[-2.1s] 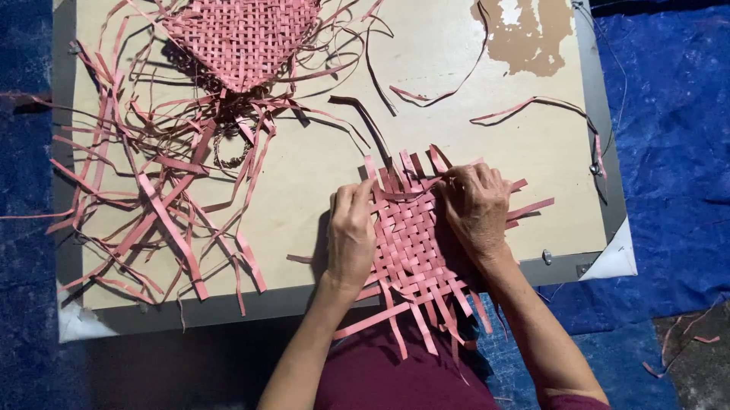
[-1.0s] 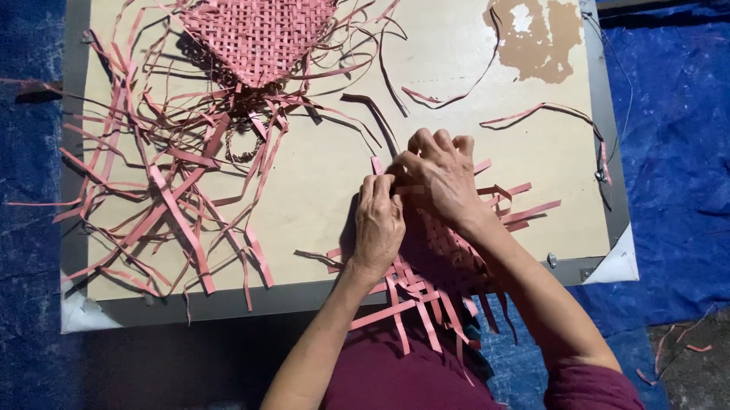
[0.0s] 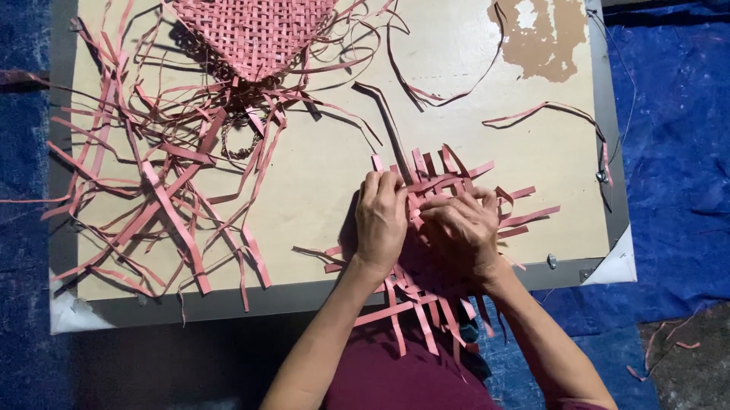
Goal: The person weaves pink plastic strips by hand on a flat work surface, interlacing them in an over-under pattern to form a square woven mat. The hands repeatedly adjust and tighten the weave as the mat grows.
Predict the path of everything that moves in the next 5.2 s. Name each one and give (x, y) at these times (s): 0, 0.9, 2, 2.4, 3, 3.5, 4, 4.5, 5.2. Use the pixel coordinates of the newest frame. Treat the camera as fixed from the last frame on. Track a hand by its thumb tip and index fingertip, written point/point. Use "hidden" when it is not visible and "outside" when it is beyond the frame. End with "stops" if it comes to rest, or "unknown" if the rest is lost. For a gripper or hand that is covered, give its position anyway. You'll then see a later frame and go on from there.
left hand: (407, 192)/(402, 189) (409, 186)/(403, 190) (432, 195)/(426, 187) (426, 178)/(421, 184) (423, 175)/(419, 181) (427, 175)/(423, 176) (422, 177)/(421, 178) (423, 178)/(421, 177) (420, 180)/(419, 188)
right hand: (421, 210)/(420, 220) (420, 208)/(415, 182) (483, 183)/(479, 172) (443, 174)/(442, 158) (440, 183)/(438, 171) (445, 178)/(437, 173) (438, 177)/(427, 148) (437, 168)/(418, 148) (447, 169)/(443, 165)

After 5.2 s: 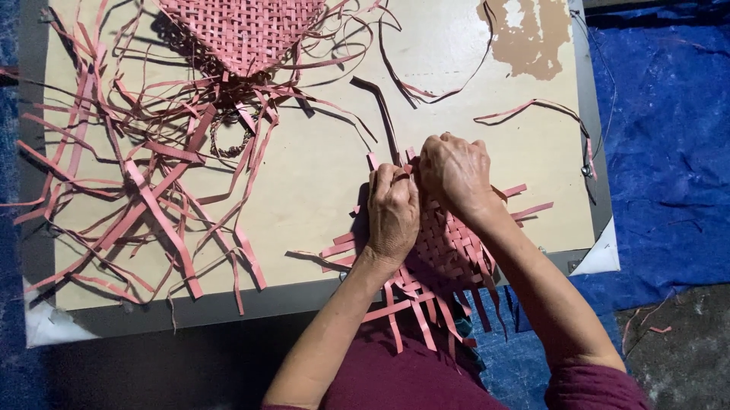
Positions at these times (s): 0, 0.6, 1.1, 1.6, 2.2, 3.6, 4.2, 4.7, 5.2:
partly woven pink strip mat: (419, 237) (420, 236) (419, 238) (418, 232) (422, 231) (418, 235) (433, 240) (441, 244) (440, 245)
left hand: (410, 176)/(409, 184) (408, 178)/(406, 186) (423, 180)/(414, 170) (423, 183)/(412, 177) (420, 188)/(416, 184) (432, 183)/(427, 176) (428, 180)/(429, 161) (504, 145)/(485, 137) (506, 161)/(499, 155)
right hand: (435, 166)/(431, 162) (426, 165)/(415, 155) (431, 194)/(427, 198) (430, 192)/(425, 168) (443, 187)/(445, 166) (465, 189)/(450, 148) (515, 252)/(514, 238) (480, 254)/(501, 233) (481, 254)/(495, 227)

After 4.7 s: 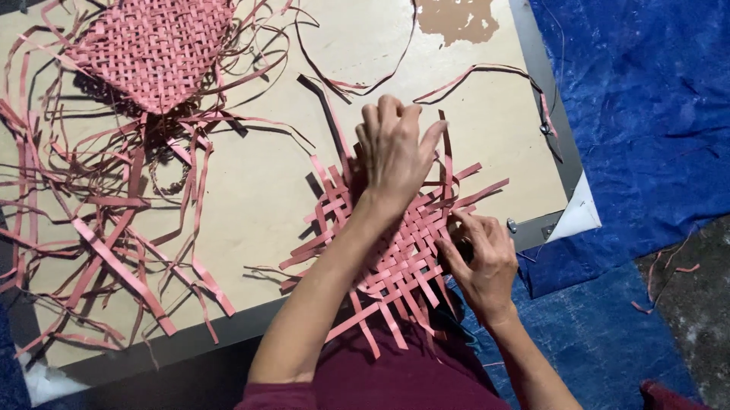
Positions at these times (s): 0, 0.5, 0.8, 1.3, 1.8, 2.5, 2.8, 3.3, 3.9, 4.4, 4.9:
partly woven pink strip mat: (396, 237) (394, 238) (388, 241) (384, 244) (382, 244) (384, 246) (384, 247) (377, 244) stops
left hand: (439, 124)/(419, 119) (445, 139)/(434, 135) (415, 146)/(400, 146) (398, 157)/(379, 150) (421, 224)/(435, 192) (414, 222)/(415, 205) (400, 220)/(414, 210) (402, 231)/(400, 228) (380, 171)/(385, 164) (386, 164)/(379, 163) (366, 190)/(383, 177)
right hand: (439, 239)/(455, 214) (440, 239)/(448, 209) (429, 242)/(446, 215) (426, 239)/(438, 220) (424, 239)/(433, 225) (427, 239)/(435, 222) (426, 239)/(434, 223) (398, 183)/(394, 170) (397, 180)/(395, 183) (395, 183)/(388, 173) (400, 183)/(399, 180)

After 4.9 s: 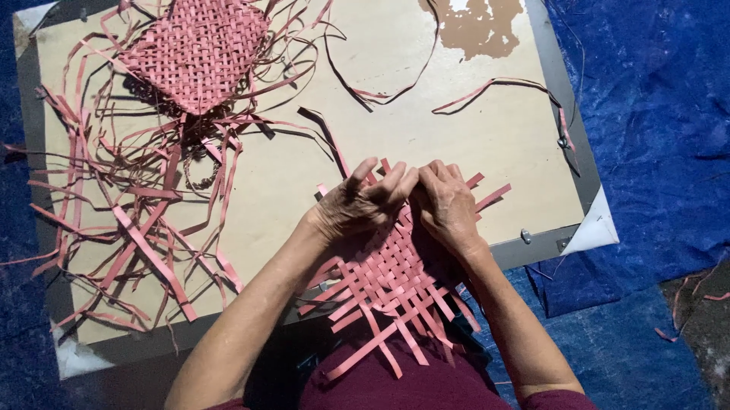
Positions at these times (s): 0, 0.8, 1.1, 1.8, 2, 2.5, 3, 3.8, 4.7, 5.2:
left hand: (386, 198)/(403, 186) (394, 188)/(398, 188) (385, 188)/(381, 190) (385, 202)/(387, 214) (385, 201)/(384, 208) (387, 197)/(386, 202) (386, 193)/(387, 199) (386, 177)/(392, 198) (367, 183)/(384, 165) (382, 190)/(386, 185)
right hand: (419, 193)/(418, 190) (414, 194)/(415, 189) (411, 195)/(412, 189) (408, 196)/(411, 192) (406, 196)/(409, 189) (416, 198)/(401, 188) (420, 194)/(397, 183) (419, 180)/(397, 179) (401, 178)/(394, 174) (407, 177)/(396, 173)

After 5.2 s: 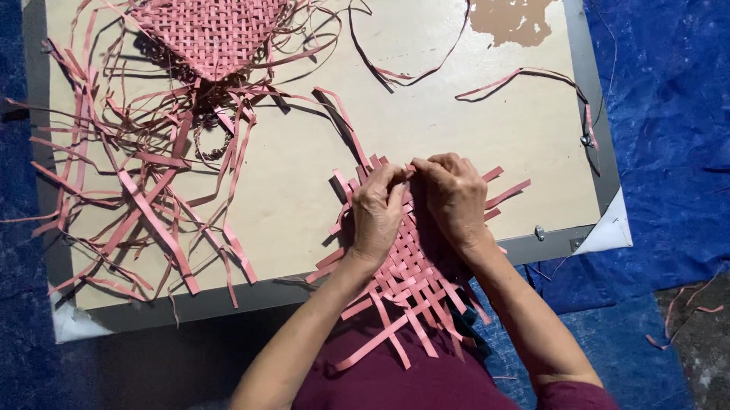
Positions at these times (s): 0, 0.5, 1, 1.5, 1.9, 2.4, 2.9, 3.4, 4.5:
partly woven pink strip mat: (405, 245) (408, 245) (409, 245) (410, 248) (411, 249) (409, 250) (410, 250) (410, 250) (422, 248)
left hand: (405, 183)/(410, 178) (378, 168)/(378, 134) (400, 169)/(394, 143) (409, 185)/(414, 179) (419, 193)/(420, 194) (423, 190)/(420, 195) (415, 191)/(417, 192) (408, 192)/(415, 186) (413, 194)/(442, 170)
right hand: (430, 171)/(419, 167) (426, 167)/(421, 167) (424, 170)/(422, 168) (428, 172)/(424, 165) (423, 180)/(418, 169) (418, 181)/(417, 171) (427, 183)/(416, 174) (460, 170)/(448, 151) (494, 214)/(496, 201)

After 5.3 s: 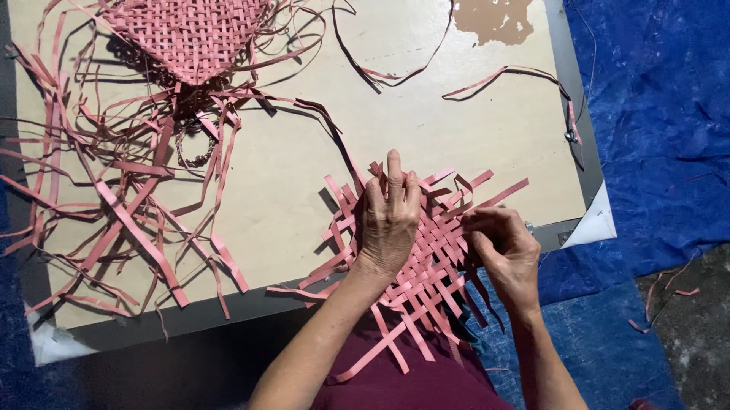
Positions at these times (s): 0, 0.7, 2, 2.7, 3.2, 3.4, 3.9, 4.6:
left hand: (403, 188)/(409, 177) (419, 188)/(412, 178) (458, 201)/(413, 183) (437, 209)/(414, 185) (432, 202)/(419, 188) (401, 198)/(417, 172) (386, 195)/(400, 168) (406, 198)/(414, 182)
right hand: (468, 229)/(474, 210) (468, 228)/(481, 211) (464, 244)/(463, 240) (469, 252)/(470, 257) (457, 231)/(441, 214) (449, 231)/(433, 213) (442, 226)/(428, 196) (468, 230)/(455, 199)

